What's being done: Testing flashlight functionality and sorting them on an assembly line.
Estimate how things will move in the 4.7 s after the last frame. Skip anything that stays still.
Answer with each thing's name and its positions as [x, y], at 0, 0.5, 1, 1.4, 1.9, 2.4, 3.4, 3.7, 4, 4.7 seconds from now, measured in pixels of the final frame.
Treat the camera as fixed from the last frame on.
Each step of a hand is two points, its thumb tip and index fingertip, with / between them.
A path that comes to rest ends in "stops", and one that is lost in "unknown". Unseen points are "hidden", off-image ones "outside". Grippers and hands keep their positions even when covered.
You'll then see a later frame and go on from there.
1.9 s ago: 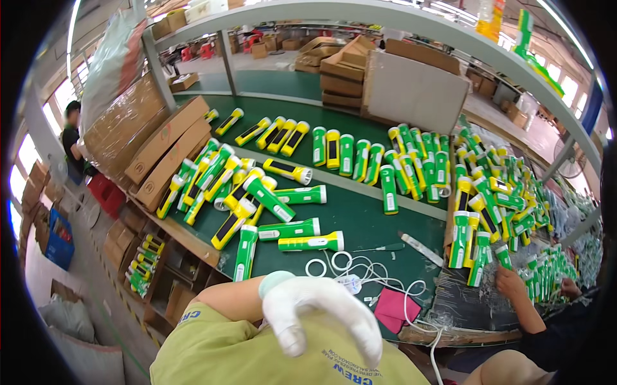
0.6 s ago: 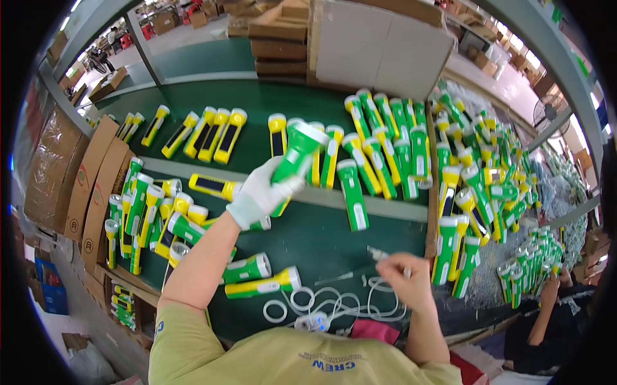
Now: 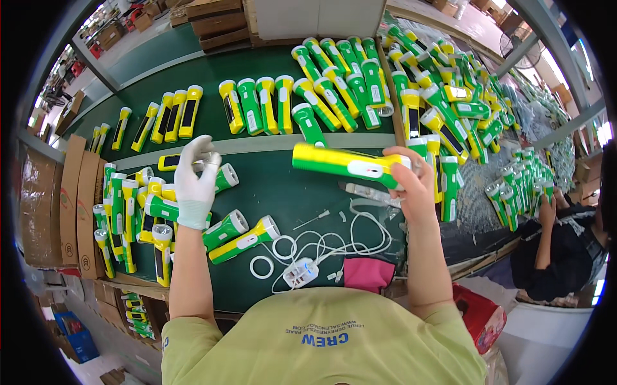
green and yellow flashlight: [351, 166] [341, 188] [293, 197] [310, 191] [315, 197] [308, 180] [316, 251] [316, 241] [315, 236] [314, 243]
white charging cable: [371, 226] [370, 226] [365, 232] [333, 247] [368, 233] [364, 232] [349, 242] stops
left hand: [217, 157]/[210, 140] [349, 207]/[335, 177] [286, 173]/[306, 180] [310, 172]/[320, 175] [320, 173]/[329, 175] [304, 150]/[320, 161] [302, 211]/[339, 224] [286, 202]/[330, 213] [289, 208]/[323, 215] [302, 220]/[322, 218]
right hand: [394, 167]/[388, 154] [374, 190]/[374, 167] [372, 202]/[366, 203] [335, 218]/[325, 210] [319, 271]/[311, 271] [317, 268]/[313, 265] [340, 232]/[334, 226] [338, 229]/[337, 223] [346, 227]/[344, 221] [346, 232]/[342, 226]

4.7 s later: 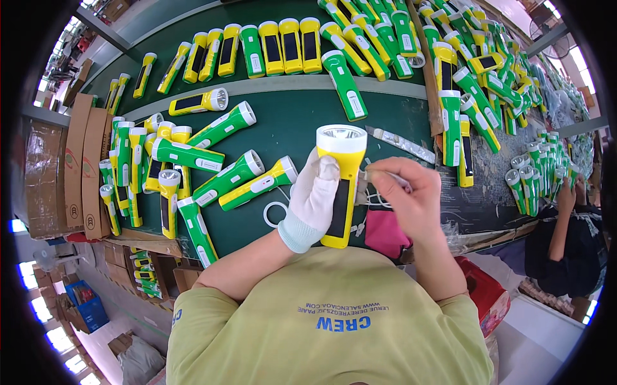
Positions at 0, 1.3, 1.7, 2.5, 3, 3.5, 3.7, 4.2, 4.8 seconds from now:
green and yellow flashlight: [339, 187] [334, 206] [306, 206] [329, 213] [327, 213] [327, 205] [328, 209] [330, 214] [327, 217]
white charging cable: [376, 195] [374, 187] [391, 189] [388, 182] [387, 189] [379, 193] [380, 197] [390, 188] [389, 205]
utility knife: [401, 144] [401, 144] [394, 146] [369, 215] [414, 164] [390, 149] [390, 149] [392, 145] [378, 218]
left hand: [328, 156]/[349, 159] [335, 166]/[354, 185] [310, 180]/[334, 179] [318, 169]/[351, 183] [317, 168]/[351, 194] [317, 161]/[351, 179] [317, 167]/[352, 184] [342, 221]/[355, 194] [331, 226]/[343, 206]
right hand: [376, 177]/[371, 169] [348, 183]/[373, 184] [400, 156]/[406, 146] [365, 227]/[367, 194] [403, 173]/[408, 148] [372, 201]/[379, 181] [366, 218]/[384, 201] [395, 154]/[403, 149] [393, 232]/[382, 221]

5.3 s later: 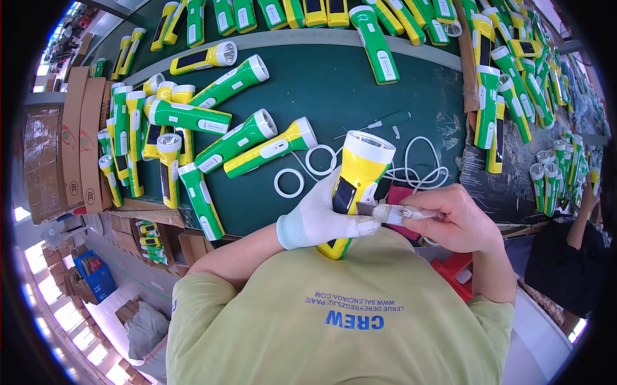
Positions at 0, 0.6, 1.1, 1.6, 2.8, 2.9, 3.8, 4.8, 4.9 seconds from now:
green and yellow flashlight: [353, 194] [353, 195] [355, 140] [538, 87] [386, 102] [386, 107] hidden hidden hidden
green and yellow flashlight: [374, 45] [374, 45] [374, 45] [374, 45] [379, 103] [380, 107] [349, 112] [357, 153] [358, 154]
white charging cable: [421, 173] [421, 173] [416, 164] [437, 160] [426, 166] [426, 170] [386, 171] [407, 176] [408, 176]
utility knife: [395, 214] [395, 207] [456, 122] stops
left hand: [378, 230]/[373, 181] [378, 219]/[371, 194] [356, 128]/[365, 121] [391, 142]/[393, 108] [324, 101]/[322, 72] [338, 102]/[328, 76] [356, 89]/[363, 86] [353, 99]/[391, 117] [354, 100]/[391, 119]
right hand: [411, 225]/[402, 211] [409, 213]/[405, 199] [372, 188]/[388, 154] [524, 128]/[519, 120] [465, 124]/[456, 92] [448, 129]/[448, 95] [385, 146]/[374, 136] [417, 142]/[409, 129] [416, 143]/[409, 130]

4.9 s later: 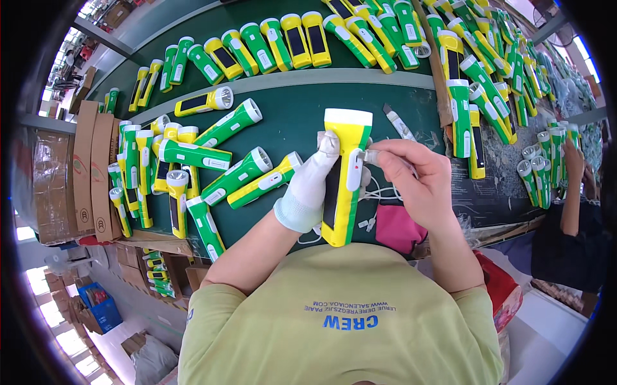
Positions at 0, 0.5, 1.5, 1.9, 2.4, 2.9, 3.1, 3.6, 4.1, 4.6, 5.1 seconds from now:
green and yellow flashlight: [343, 178] [312, 173] [371, 145] [315, 128] [377, 183] [373, 265] [380, 256] [320, 142] [335, 151] [337, 127] [326, 133]
white charging cable: [381, 188] [382, 182] [392, 191] [392, 182] [377, 169] [395, 187] [396, 181] [395, 176] [358, 195] [398, 178] [391, 176]
left hand: [326, 130]/[363, 141] [316, 150]/[330, 151] [377, 162]/[362, 125] [307, 100]/[322, 110] [376, 204]/[368, 168] [375, 288]/[396, 273] [376, 279]/[396, 259] [302, 103]/[340, 118] [327, 117]/[349, 126] [336, 99]/[349, 104] [326, 100]/[339, 110]
right hand: [384, 158]/[376, 148] [401, 172]/[411, 161] [393, 143]/[400, 126] [400, 146]/[394, 147] [383, 166]/[402, 154] [372, 275]/[386, 251] [378, 258]/[384, 231] [420, 146]/[401, 147] [366, 175]/[364, 168] [347, 230]/[345, 227] [338, 230]/[332, 222]

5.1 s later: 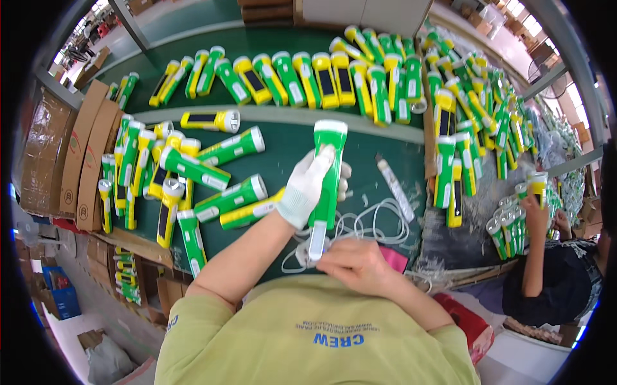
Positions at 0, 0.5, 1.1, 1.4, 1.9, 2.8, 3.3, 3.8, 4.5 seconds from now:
green and yellow flashlight: [326, 176] [340, 209] [348, 221] [342, 212] [414, 156] [491, 177] [495, 183] stops
green and yellow flashlight: [232, 82] [232, 82] [232, 82] [232, 82] [232, 82] [249, 82] [362, 155] [383, 169] [315, 181]
white charging cable: [378, 221] [364, 228] [375, 229] [380, 220] [390, 224] [401, 232] [388, 223] [387, 222] [380, 225]
left hand: [331, 147]/[339, 157] [326, 163]/[359, 185] [340, 179]/[369, 193] [310, 166]/[363, 187] [364, 204]/[362, 164] [262, 87]/[242, 82] [313, 158]/[337, 133] [272, 136]/[265, 112] [312, 152]/[328, 161]
right hand: [325, 264]/[321, 256] [372, 202]/[368, 200] [371, 200]/[366, 197] [388, 194]/[392, 187] [431, 196]/[430, 186] [491, 177]/[493, 172] [431, 166]/[418, 156] [422, 161]/[415, 141] [364, 263]/[356, 257]

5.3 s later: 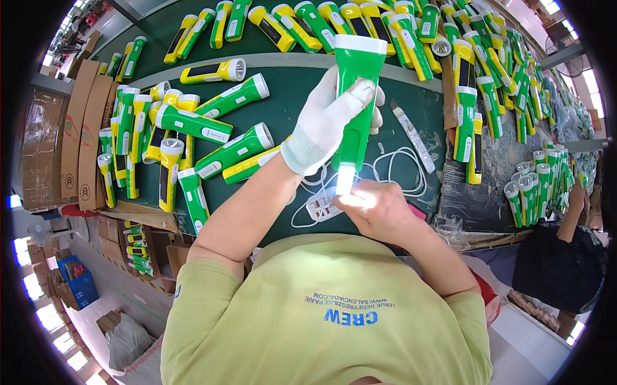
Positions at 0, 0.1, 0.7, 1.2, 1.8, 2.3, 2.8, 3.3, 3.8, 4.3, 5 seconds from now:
green and yellow flashlight: [356, 104] [354, 103] [351, 149] [350, 137] [383, 134] [528, 113] [515, 122] stops
green and yellow flashlight: [221, 24] [221, 24] [221, 24] [221, 24] [221, 24] [221, 24] [224, 15] [406, 110] [419, 131] [342, 116] [345, 101]
white charging cable: [395, 171] [394, 172] [383, 178] [379, 180] [363, 212] [412, 181] [411, 177] [402, 179] [398, 180] [395, 173] [396, 172]
left hand: [369, 86]/[373, 84] [368, 81]/[371, 83] [346, 102]/[372, 122] [366, 131]/[347, 104] [400, 142]/[383, 106] [266, 32]/[259, 20] [202, 35]/[217, 32] [364, 103]/[360, 76] [383, 148]/[386, 109] [336, 89]/[351, 102] [363, 71]/[374, 81]
right hand: [350, 204]/[344, 204] [347, 213]/[338, 212] [391, 140]/[385, 134] [387, 143]/[386, 137] [370, 187]/[386, 150] [516, 122]/[514, 126] [515, 133]/[514, 136] [412, 125]/[416, 107] [412, 119]/[410, 107] [406, 144]/[401, 134] [346, 210]/[338, 208]

